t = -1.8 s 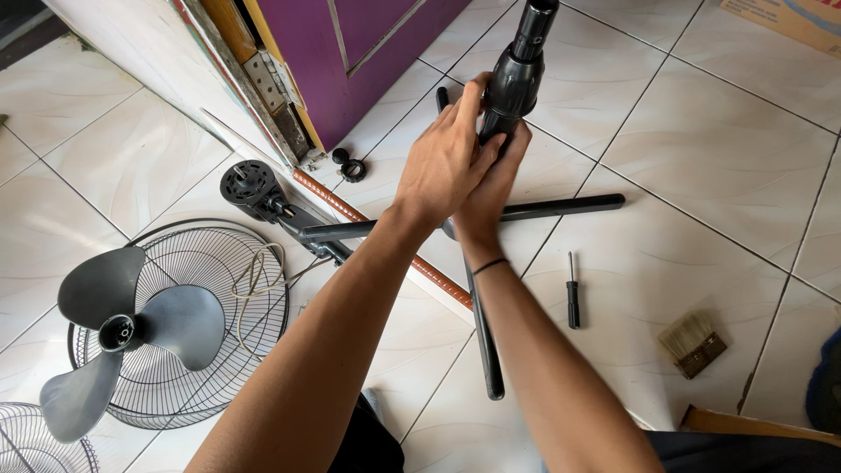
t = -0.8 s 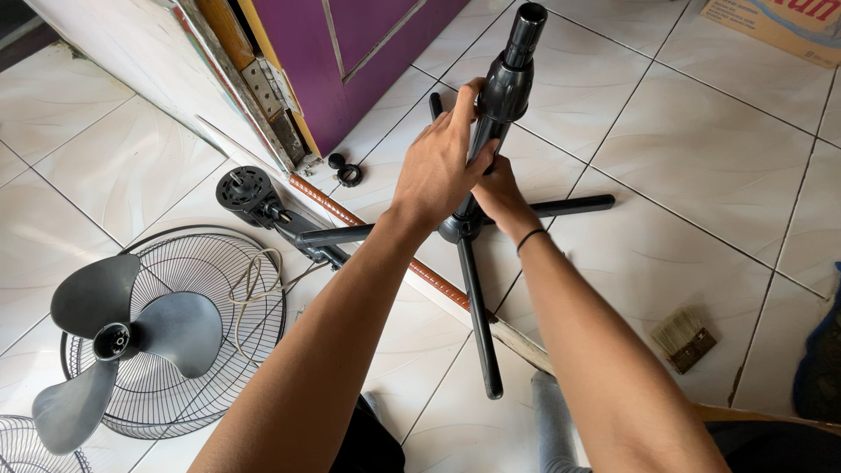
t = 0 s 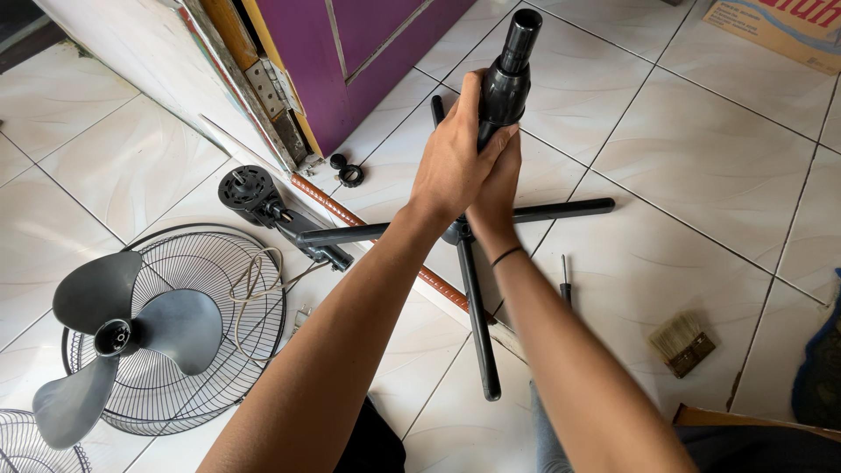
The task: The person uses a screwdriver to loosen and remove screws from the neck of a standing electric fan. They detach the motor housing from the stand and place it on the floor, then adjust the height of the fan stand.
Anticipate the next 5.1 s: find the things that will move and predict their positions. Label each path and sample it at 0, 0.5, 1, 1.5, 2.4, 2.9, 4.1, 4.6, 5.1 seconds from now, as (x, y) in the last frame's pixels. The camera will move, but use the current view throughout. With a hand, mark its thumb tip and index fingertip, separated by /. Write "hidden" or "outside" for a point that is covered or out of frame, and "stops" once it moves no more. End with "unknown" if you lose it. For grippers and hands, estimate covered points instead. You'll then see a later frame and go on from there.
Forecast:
left hand: (514, 128)/(489, 84) (515, 126)/(484, 94) (502, 155)/(479, 121) (490, 153)/(477, 113) (487, 165)/(478, 117) (496, 160)/(480, 101) (498, 153)/(477, 122) (480, 157)/(478, 115) (495, 163)/(473, 117)
right hand: (454, 141)/(477, 125) (461, 138)/(464, 141) (467, 52)/(493, 52) (488, 64)/(532, 28) (475, 63)/(492, 61) (481, 44)/(505, 53) (484, 36)/(494, 46) (475, 74)/(519, 48) (467, 75)/(487, 69)

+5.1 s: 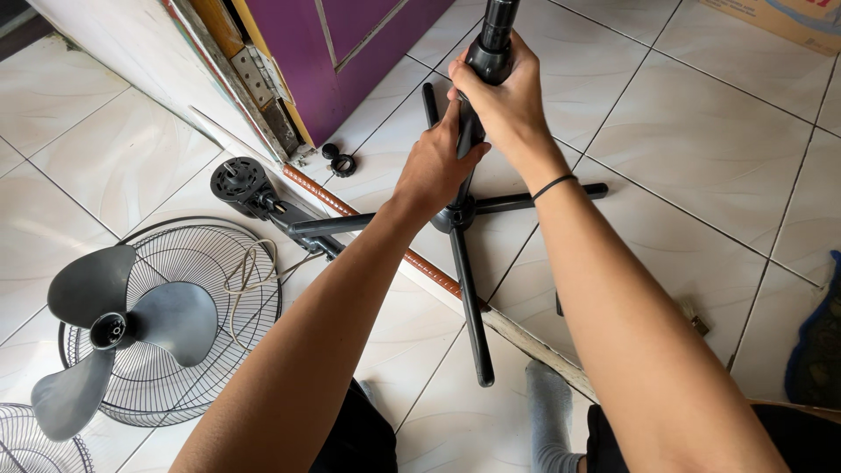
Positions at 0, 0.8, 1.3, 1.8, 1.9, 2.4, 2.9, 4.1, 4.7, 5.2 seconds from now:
left hand: (483, 151)/(460, 105) (472, 154)/(463, 109) (486, 151)/(465, 128) (485, 153)/(466, 121) (485, 155)/(464, 132) (479, 156)/(463, 118) (474, 152)/(466, 132) (477, 153)/(460, 131) (478, 150)/(457, 118) (479, 150)/(459, 127)
right hand: (450, 61)/(470, 55) (453, 52)/(487, 26) (457, 42)/(479, 39) (465, 36)/(478, 42) (466, 34)/(473, 38) (455, 43)/(476, 48) (440, 79)/(484, 51) (449, 42)/(462, 41) (453, 41)/(471, 29) (447, 37)/(469, 29)

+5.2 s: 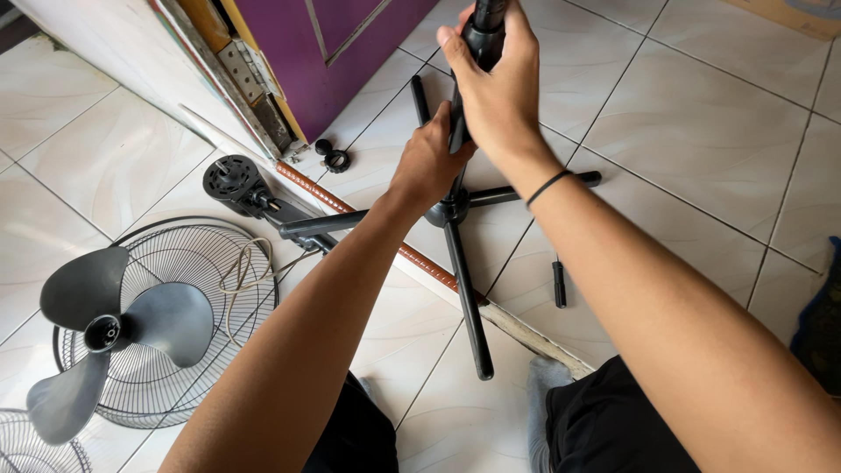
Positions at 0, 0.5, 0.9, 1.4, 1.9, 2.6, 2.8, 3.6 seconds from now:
right hand: (440, 28)/(462, 20) (446, 16)/(463, 30) (446, 29)/(467, 29) (441, 45)/(473, 19) (442, 25)/(481, 1) (441, 67)/(463, 57) (448, 58)/(466, 43) (439, 37)/(463, 41)

